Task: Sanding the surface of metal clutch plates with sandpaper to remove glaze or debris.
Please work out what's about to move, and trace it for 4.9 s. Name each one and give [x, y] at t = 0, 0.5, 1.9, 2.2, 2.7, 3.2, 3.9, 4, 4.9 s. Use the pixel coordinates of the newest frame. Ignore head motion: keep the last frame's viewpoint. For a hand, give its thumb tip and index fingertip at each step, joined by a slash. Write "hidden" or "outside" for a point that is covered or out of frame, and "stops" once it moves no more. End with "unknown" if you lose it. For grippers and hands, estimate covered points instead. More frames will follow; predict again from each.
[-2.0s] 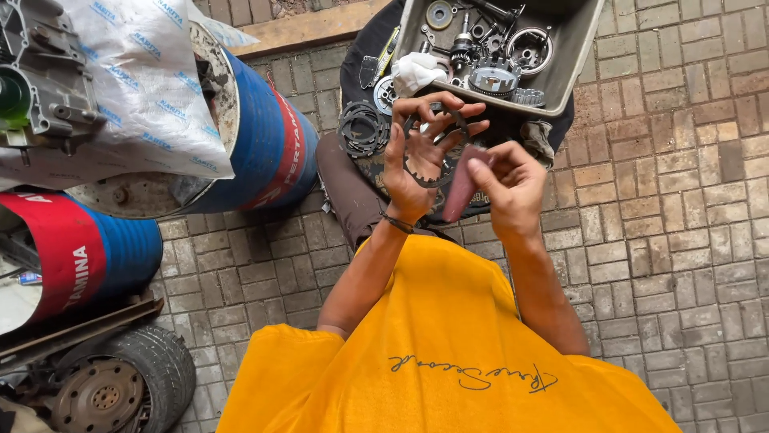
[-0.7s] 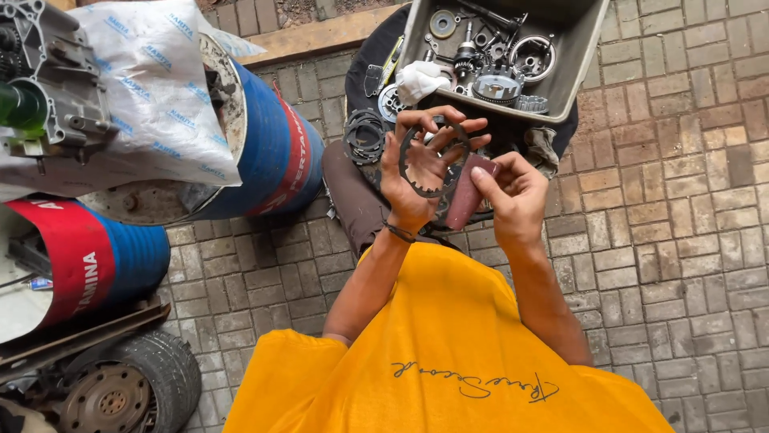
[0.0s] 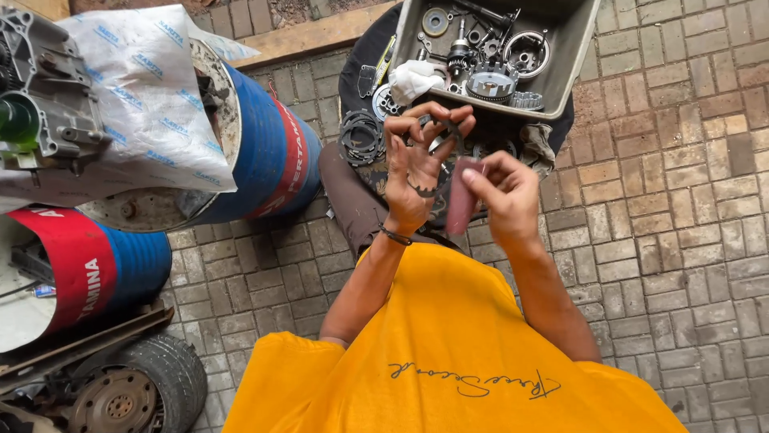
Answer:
folded maroon sandpaper: [463, 196] [462, 195] [473, 195] [471, 167] [469, 164] [472, 173] [475, 171] [478, 182] [461, 199]
left hand: [393, 134]/[417, 141] [384, 132]/[412, 139] [386, 137]/[417, 123] [388, 133]/[403, 134] [382, 140]/[402, 140] [372, 154]/[399, 149] [356, 138]/[403, 91] [366, 131]/[402, 94] [410, 146]/[423, 131]
right hand: [472, 172]/[476, 174] [471, 172]/[474, 172] [493, 170]/[494, 167] [468, 181]/[462, 178] [466, 190]/[450, 183] [464, 194]/[450, 190] [476, 183]/[482, 179] [490, 180]/[498, 170] [480, 177]/[481, 179]

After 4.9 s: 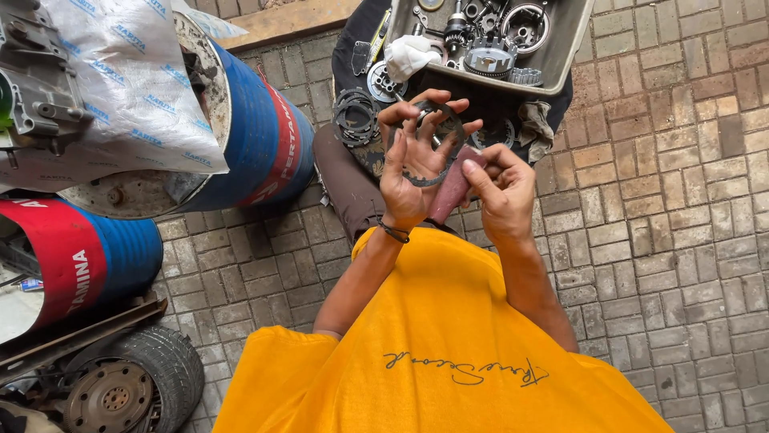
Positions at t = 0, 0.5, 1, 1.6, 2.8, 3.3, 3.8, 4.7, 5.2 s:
toothed metal clutch plate ring: [425, 143] [424, 143] [432, 148] [434, 147] [430, 142] [437, 157] [440, 156] [437, 160] [434, 162]
folded maroon sandpaper: [454, 185] [456, 188] [470, 186] [452, 203] [438, 220] [448, 219] [449, 221] [452, 216] [474, 200]
left hand: [400, 131]/[413, 116] [404, 135]/[406, 129] [405, 131]/[418, 127] [408, 126]/[427, 119] [402, 117]/[420, 106] [422, 123]/[451, 111] [428, 124]/[457, 116] [426, 125]/[454, 119] [415, 112]/[464, 115]
right hand: [473, 163]/[474, 165] [474, 165]/[474, 170] [486, 162]/[489, 169] [464, 183]/[469, 187] [449, 200]/[452, 199] [457, 195]/[463, 196] [456, 200]/[460, 199] [461, 193]/[465, 192] [481, 171]/[487, 174]

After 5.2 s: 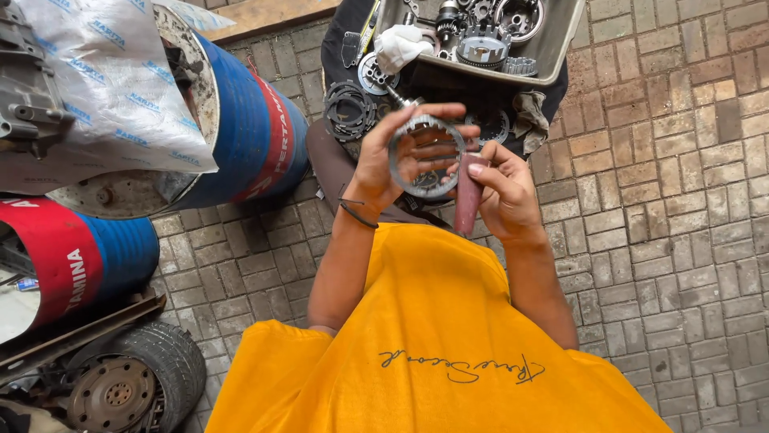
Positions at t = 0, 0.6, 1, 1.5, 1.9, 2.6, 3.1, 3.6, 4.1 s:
toothed metal clutch plate ring: [427, 156] [428, 150] [426, 148] [433, 148] [431, 150] [427, 148] [417, 142] [424, 152] [432, 154]
folded maroon sandpaper: [469, 195] [443, 202] [440, 206] [440, 215] [457, 199] [471, 198] [446, 197] [452, 197] [455, 203]
left hand: [406, 106]/[457, 108] [396, 117]/[421, 114] [387, 116]/[415, 112] [403, 115]/[427, 111] [399, 121]/[421, 114] [388, 107]/[430, 100] [393, 116]/[431, 105] [402, 123]/[438, 108] [412, 122]/[453, 111]
right hand: [475, 164]/[482, 168] [452, 182]/[457, 187] [456, 182]/[462, 188] [452, 190]/[458, 196] [477, 175]/[480, 184] [477, 171]/[483, 175] [467, 171]/[471, 177] [468, 170]/[470, 177] [474, 176]/[479, 184]

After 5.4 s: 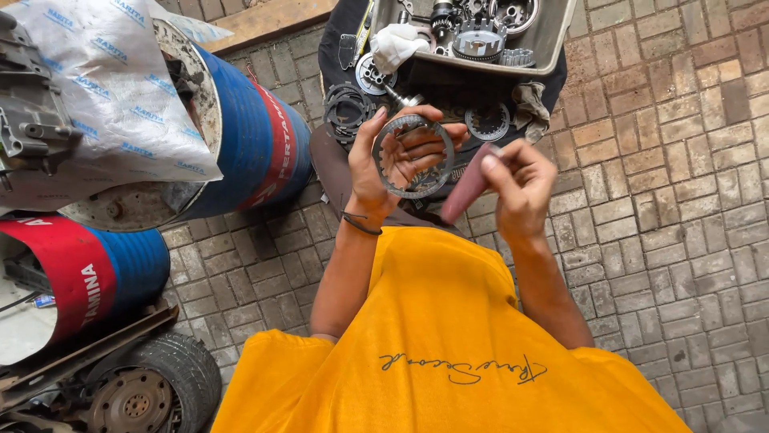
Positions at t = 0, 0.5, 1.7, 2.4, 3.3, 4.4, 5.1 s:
toothed metal clutch plate ring: [413, 156] [412, 155] [405, 142] [423, 149] [414, 155] [406, 157] [399, 153]
folded maroon sandpaper: [469, 184] [432, 201] [479, 194] [439, 190] [429, 222] [440, 198] [438, 199]
left hand: [375, 110]/[433, 112] [377, 133]/[412, 110] [355, 110]/[398, 102] [415, 160]/[421, 97] [375, 127]/[409, 115] [362, 138]/[397, 119] [354, 133]/[389, 116]
right hand: [492, 156]/[493, 166] [443, 179]/[453, 187] [492, 172]/[500, 179] [453, 166]/[462, 174] [436, 197]/[443, 199] [452, 172]/[457, 180] [448, 173]/[453, 179]

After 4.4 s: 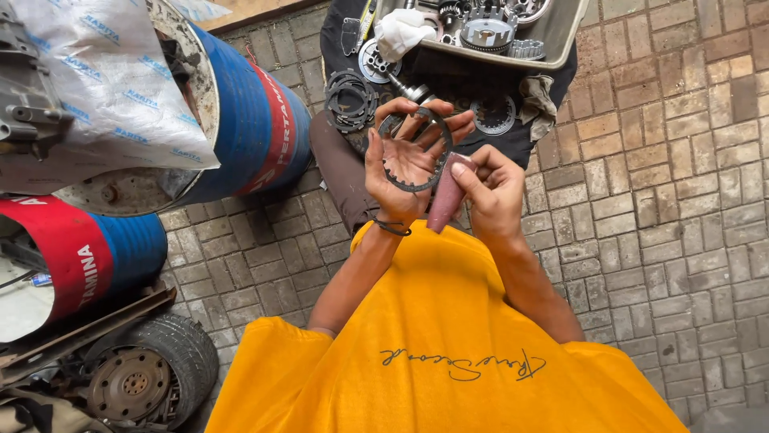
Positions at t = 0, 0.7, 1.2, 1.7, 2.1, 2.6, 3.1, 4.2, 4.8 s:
toothed metal clutch plate ring: [415, 149] [407, 144] [403, 144] [397, 153] [398, 153] [402, 148] [412, 145] [435, 159] [442, 156]
folded maroon sandpaper: [447, 192] [445, 193] [500, 127] [425, 182] [444, 154] [444, 144] [484, 117] [482, 135] [498, 124]
left hand: [369, 128]/[407, 109] [361, 122]/[398, 106] [359, 120]/[389, 105] [365, 139]/[378, 121] [347, 134]/[381, 118] [343, 112]/[398, 94] [382, 110]/[429, 73] [458, 145]/[457, 151] [465, 142]/[464, 149]
right hand: [461, 166]/[465, 174] [456, 167]/[461, 173] [502, 126]/[511, 115] [419, 215]/[406, 212] [440, 188]/[425, 178] [443, 190]/[422, 180] [467, 145]/[465, 145] [467, 138]/[481, 136] [481, 132]/[486, 131]

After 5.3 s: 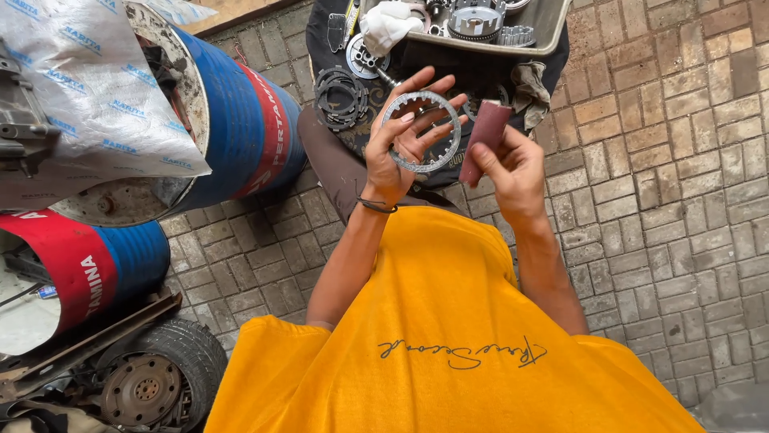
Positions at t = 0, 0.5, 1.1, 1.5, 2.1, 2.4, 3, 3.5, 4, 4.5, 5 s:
toothed metal clutch plate ring: [422, 131] [425, 140] [420, 137] [424, 133] [413, 102] [415, 112] [407, 130] [394, 121] [404, 124] stops
folded maroon sandpaper: [484, 141] [459, 169] [452, 168] [480, 133] [457, 142] [445, 159] [455, 153] [440, 142] [455, 136] [451, 140] [443, 150]
left hand: [409, 122]/[426, 72] [412, 123]/[440, 83] [406, 123]/[437, 81] [403, 111]/[443, 72] [364, 87]/[391, 58] [362, 93]/[397, 66] [364, 89]/[418, 71] [349, 107]/[377, 80] [362, 107]/[393, 83] [358, 115]/[392, 93] [353, 105]/[397, 89]
right hand: [473, 150]/[471, 140] [454, 175]/[450, 166] [448, 176]/[443, 168] [475, 141]/[467, 133] [449, 149]/[442, 147] [437, 164]/[431, 162] [449, 157]/[443, 156] [432, 149]/[426, 155] [449, 134]/[443, 159] [446, 140]/[443, 159] [437, 151]/[434, 160]

